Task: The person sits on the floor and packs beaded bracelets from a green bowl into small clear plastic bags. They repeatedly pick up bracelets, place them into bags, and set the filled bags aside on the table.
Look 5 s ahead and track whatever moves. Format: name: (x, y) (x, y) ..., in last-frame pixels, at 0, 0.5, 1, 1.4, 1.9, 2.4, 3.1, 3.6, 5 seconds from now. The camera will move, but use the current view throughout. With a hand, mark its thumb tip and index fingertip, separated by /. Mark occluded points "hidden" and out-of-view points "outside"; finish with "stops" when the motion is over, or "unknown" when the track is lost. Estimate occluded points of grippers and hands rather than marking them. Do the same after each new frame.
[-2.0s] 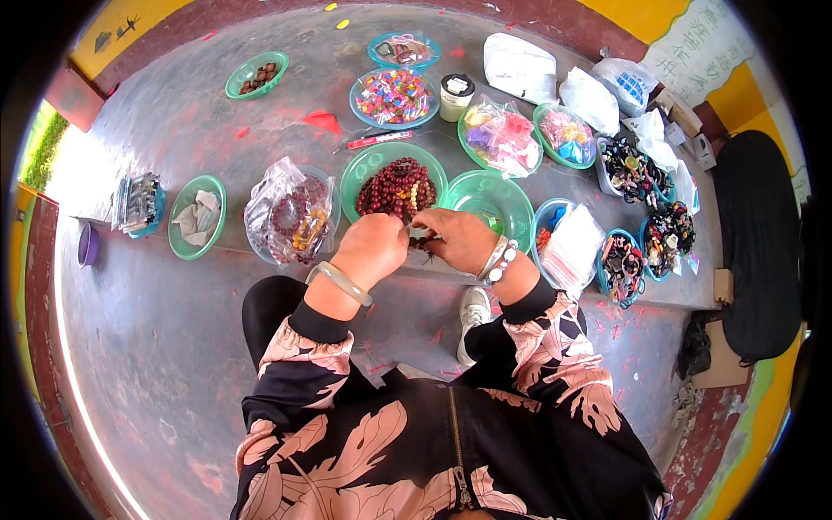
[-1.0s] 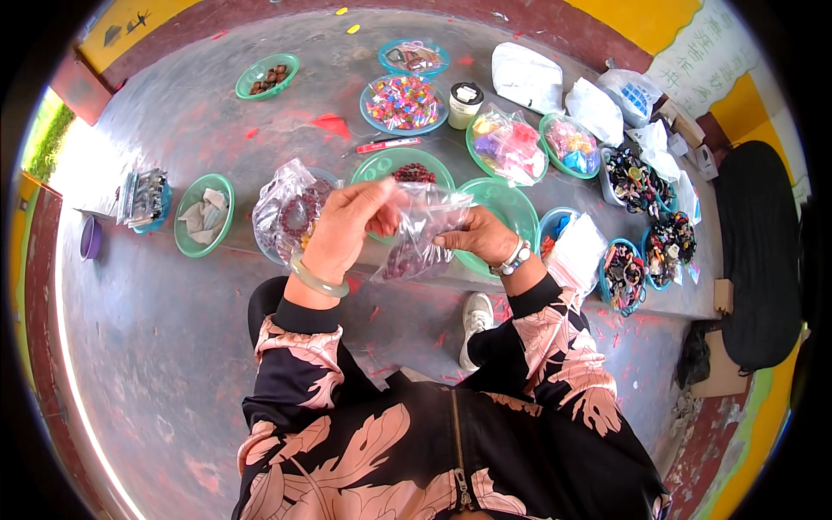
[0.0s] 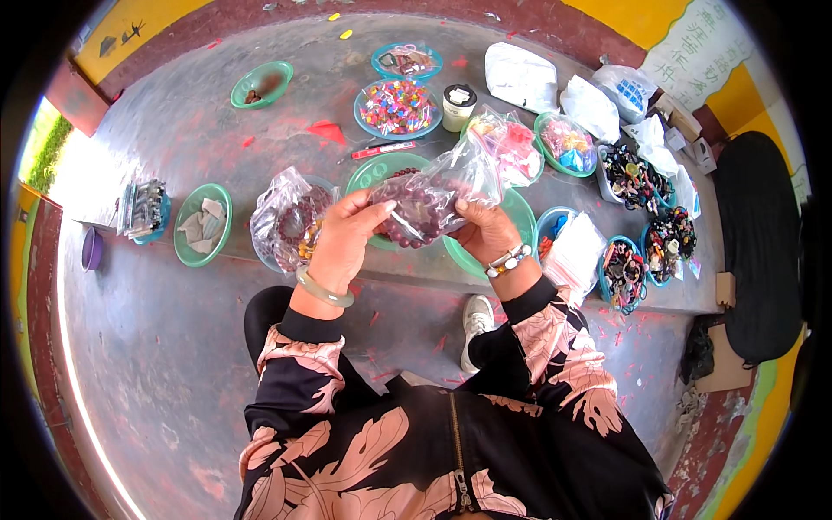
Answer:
clear plastic bag with dark red bracelets: (432, 199) (424, 205) (413, 207) (412, 209) (427, 207) (425, 204) (408, 236) (306, 205) (297, 207)
left hand: (391, 204)/(397, 200) (386, 199)/(390, 204) (375, 201)/(383, 186) (373, 205)/(384, 180) (402, 217)/(407, 201) (409, 215)/(411, 205) (405, 240)/(411, 233) (309, 200)/(312, 196) (320, 192)/(296, 179)
right hand: (460, 197)/(447, 181) (452, 200)/(428, 190) (452, 195)/(427, 188) (455, 195)/(428, 184) (460, 191)/(450, 176) (448, 202)/(443, 181) (423, 220)/(417, 203) (418, 216)/(412, 207) (411, 231)/(402, 230)

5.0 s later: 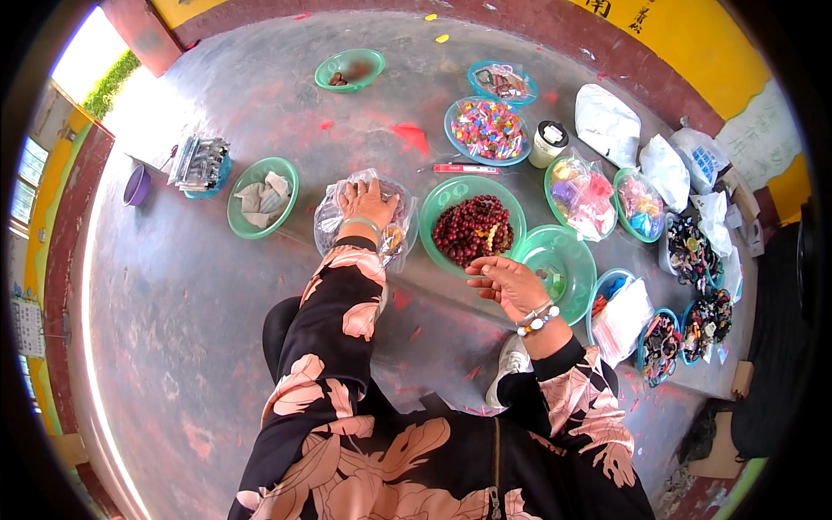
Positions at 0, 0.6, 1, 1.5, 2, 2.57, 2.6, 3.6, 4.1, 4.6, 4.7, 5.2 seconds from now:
empty clear zip bag: hidden hidden hidden hidden hidden hidden hidden (531, 280) (510, 260) (510, 252) (511, 252) (511, 265)
left hand: (394, 198)/(371, 177) (377, 187)/(350, 173) (377, 191)/(352, 180) (453, 211)/(451, 213) (520, 318)/(507, 316) (516, 325)/(501, 321) (517, 327)/(502, 323) (517, 280)/(515, 278) (507, 270)/(504, 268) (500, 267)/(499, 264) (502, 268)/(499, 266) (486, 259)/(484, 252)
right hand: (486, 266)/(476, 263) (487, 267)/(476, 266) (508, 268)/(496, 268) (678, 270)/(670, 264) (635, 319)/(635, 319) (613, 314)/(613, 315) (614, 313)/(613, 315) (535, 275)/(533, 278) (513, 268)/(507, 265) (520, 277)/(519, 268) (517, 279)/(520, 271) (517, 283)/(521, 276)

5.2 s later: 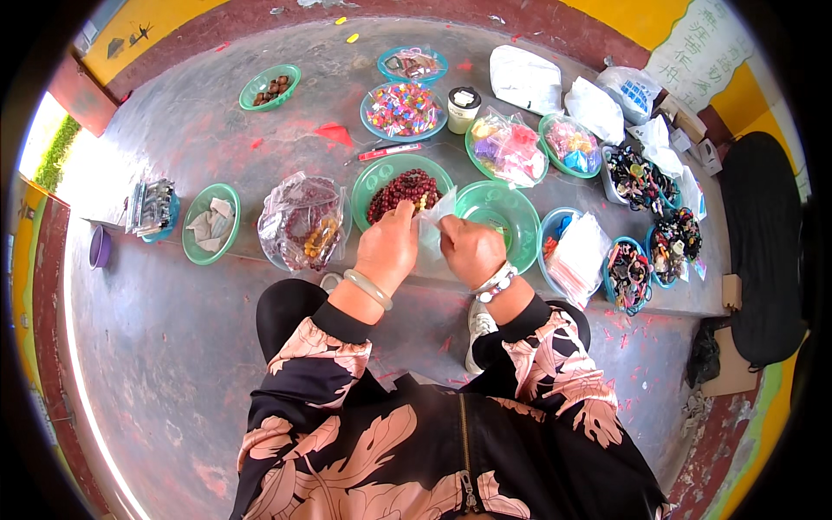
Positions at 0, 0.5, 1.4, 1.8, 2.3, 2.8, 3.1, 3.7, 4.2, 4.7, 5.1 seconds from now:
empty clear zip bag: (434, 221) (444, 226) (449, 231) (448, 231) (416, 226) (420, 237) (425, 234) (445, 207) (457, 205) (464, 225) (458, 224)
left hand: (409, 221)/(406, 215) (405, 199)/(410, 199) (403, 203)/(413, 203) (415, 210)/(421, 220) (405, 215)/(403, 232) (415, 225)/(406, 237) (407, 227)/(394, 226) (426, 247)/(430, 233) (436, 231)/(444, 218) (436, 221)/(456, 214) (444, 221)/(457, 208)
right hand: (444, 236)/(447, 229) (504, 181)/(493, 178) (503, 181)/(493, 205) (499, 180)/(490, 204) (430, 239)/(455, 238) (431, 249)/(445, 251) (448, 232)/(458, 238) (441, 233)/(452, 237) (434, 238)/(445, 241) (426, 256)/(435, 257) (422, 264)/(432, 266)

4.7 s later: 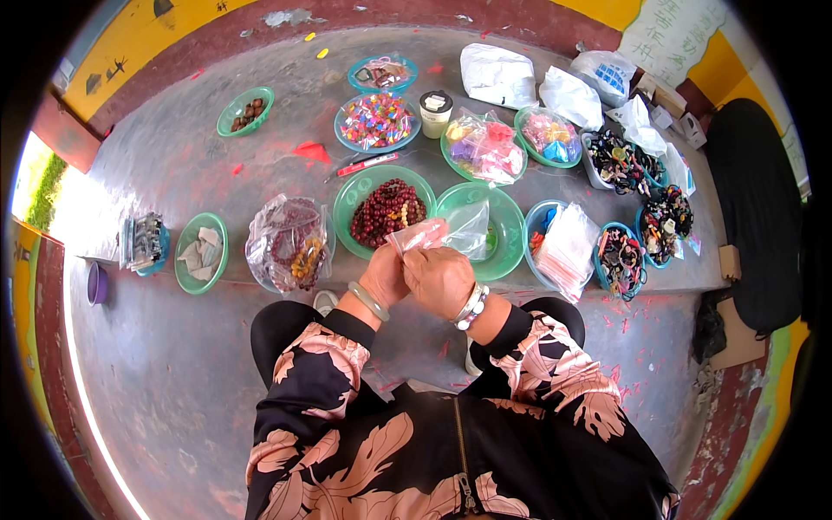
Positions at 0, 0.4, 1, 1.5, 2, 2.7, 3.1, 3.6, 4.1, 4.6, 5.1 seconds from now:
empty clear zip bag: (443, 231) (437, 231) (424, 227) (436, 224) (447, 220) (435, 219) (418, 219) (395, 204) (377, 191) (342, 234) (303, 235)
left hand: (415, 230)/(436, 220) (423, 229)/(436, 215) (421, 225)/(437, 197) (394, 214)/(429, 213) (390, 215)/(412, 217) (405, 218)/(383, 191) (392, 217)/(380, 201) (374, 224)/(365, 205) (353, 198)/(349, 190) (304, 211)/(303, 211) (265, 218)/(263, 215)
right hand: (408, 266)/(417, 266) (404, 275)/(415, 276) (480, 185)/(474, 185) (496, 180)/(487, 192) (513, 176)/(503, 184) (494, 177)/(486, 176) (466, 182)/(477, 174) (411, 230)/(416, 213) (403, 201)/(408, 190) (379, 201)/(377, 198) (388, 237)/(389, 235)

